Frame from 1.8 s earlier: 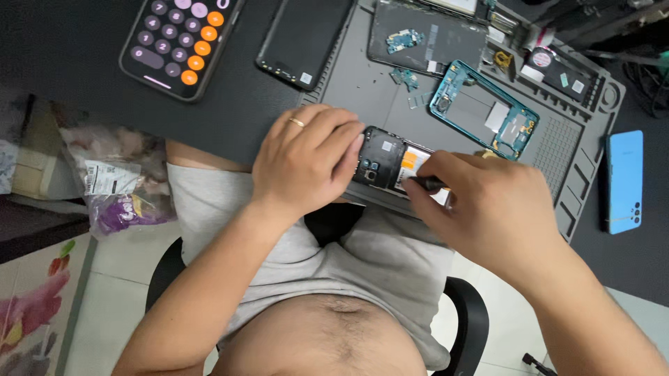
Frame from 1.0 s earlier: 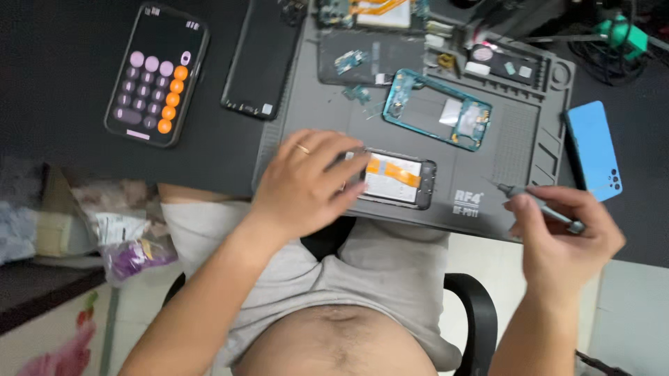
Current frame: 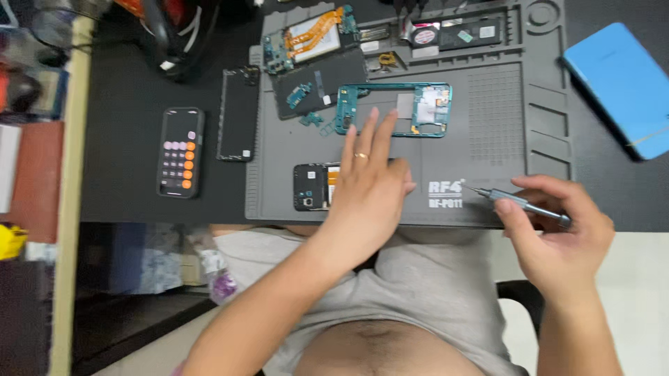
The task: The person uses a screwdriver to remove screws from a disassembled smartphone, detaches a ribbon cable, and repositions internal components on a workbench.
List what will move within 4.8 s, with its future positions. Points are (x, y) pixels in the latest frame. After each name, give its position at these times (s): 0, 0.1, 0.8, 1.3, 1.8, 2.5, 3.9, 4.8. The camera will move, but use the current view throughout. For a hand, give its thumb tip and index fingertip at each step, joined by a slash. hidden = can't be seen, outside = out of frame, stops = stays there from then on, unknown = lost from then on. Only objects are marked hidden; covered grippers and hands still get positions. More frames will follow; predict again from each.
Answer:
opened black smartphone with exposed battery: (345, 187) (345, 187) (345, 187) (352, 175) (364, 170) (362, 177) (358, 171) (354, 176)
gray precision screwdriver: (520, 204) (520, 205) (520, 209) (521, 204) (544, 185) (535, 203) (410, 197) (387, 200)
left hand: (408, 183)/(396, 185) (397, 173)/(391, 176) (369, 189)/(358, 146) (379, 195)/(361, 178) (330, 163)/(317, 149) (332, 178)/(322, 164) (383, 202)/(360, 170) (374, 204)/(360, 173)
right hand: (504, 196)/(520, 184) (504, 198)/(519, 186) (505, 201)/(519, 193) (510, 197)/(521, 188) (530, 177)/(534, 170) (518, 191)/(563, 181) (396, 201)/(408, 186) (375, 200)/(375, 191)

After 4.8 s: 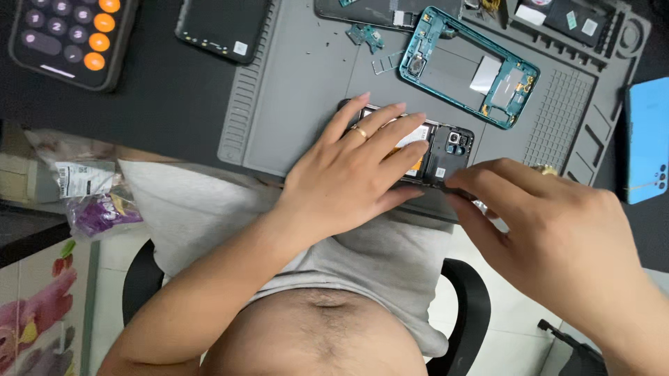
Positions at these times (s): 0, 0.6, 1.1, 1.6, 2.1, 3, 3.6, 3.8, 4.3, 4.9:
gray precision screwdriver: (476, 200) (481, 198) (483, 198) (480, 198) (480, 198) (478, 201) (560, 167) (534, 156) (558, 155) (544, 146)
left hand: (418, 186)/(417, 144) (417, 185)/(413, 162) (417, 185)/(414, 162) (418, 185)/(413, 162) (418, 182)/(412, 162) (418, 183)/(412, 163) (422, 179)/(406, 179) (422, 177)/(405, 181) (422, 178)/(416, 170) (342, 58)/(342, 64)
right hand: (456, 194)/(457, 182) (465, 189)/(472, 188) (466, 190)/(471, 187) (463, 189)/(468, 188) (463, 190)/(469, 188) (465, 190)/(470, 192) (538, 172)/(546, 155) (511, 148)/(518, 150) (536, 146)/(537, 150) (518, 141)/(526, 140)

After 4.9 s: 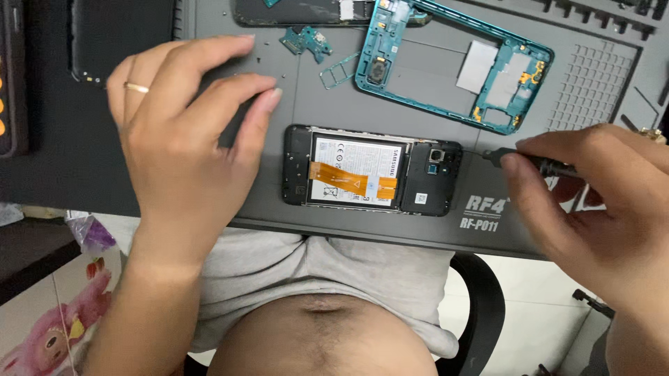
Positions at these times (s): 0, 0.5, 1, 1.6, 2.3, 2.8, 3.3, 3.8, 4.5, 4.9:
gray precision screwdriver: (546, 166) (520, 170) (526, 168) (526, 205) (547, 232) (468, 207) (354, 165) (333, 157) (321, 181) (335, 188)
left hand: (269, 80)/(268, 90) (253, 82)/(256, 93) (240, 158)/(261, 126) (438, 167)/(439, 156) (251, 152)/(269, 139) (219, 166)/(260, 134) (209, 160)/(232, 139) (206, 170)/(235, 147) (262, 172)/(259, 147) (221, 182)/(252, 149)
right hand: (512, 158)/(522, 157) (489, 157)/(496, 151) (509, 169)/(488, 136) (504, 202)/(509, 188) (508, 231)/(512, 217) (427, 189)/(472, 175) (325, 169)/(347, 147) (309, 155)/(339, 140) (299, 184)/(305, 176) (325, 183)/(327, 177)

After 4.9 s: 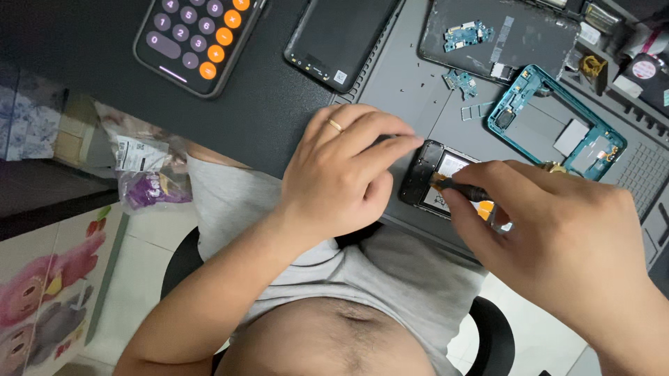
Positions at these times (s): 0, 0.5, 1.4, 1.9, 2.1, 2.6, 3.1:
gray precision screwdriver: (470, 191) (474, 193) (469, 195) (474, 180) (475, 180) (479, 180) (482, 176)
left hand: (374, 163)/(418, 143) (374, 159)/(414, 144) (421, 185)/(415, 170) (388, 168)/(412, 159) (388, 168)/(412, 159) (387, 165)/(410, 158) (384, 165)/(409, 158)
right hand: (462, 186)/(466, 181) (445, 179)/(497, 216) (466, 189)/(451, 190) (469, 180)/(468, 174) (465, 180)/(466, 175) (451, 169)/(491, 184) (472, 190)/(456, 151)

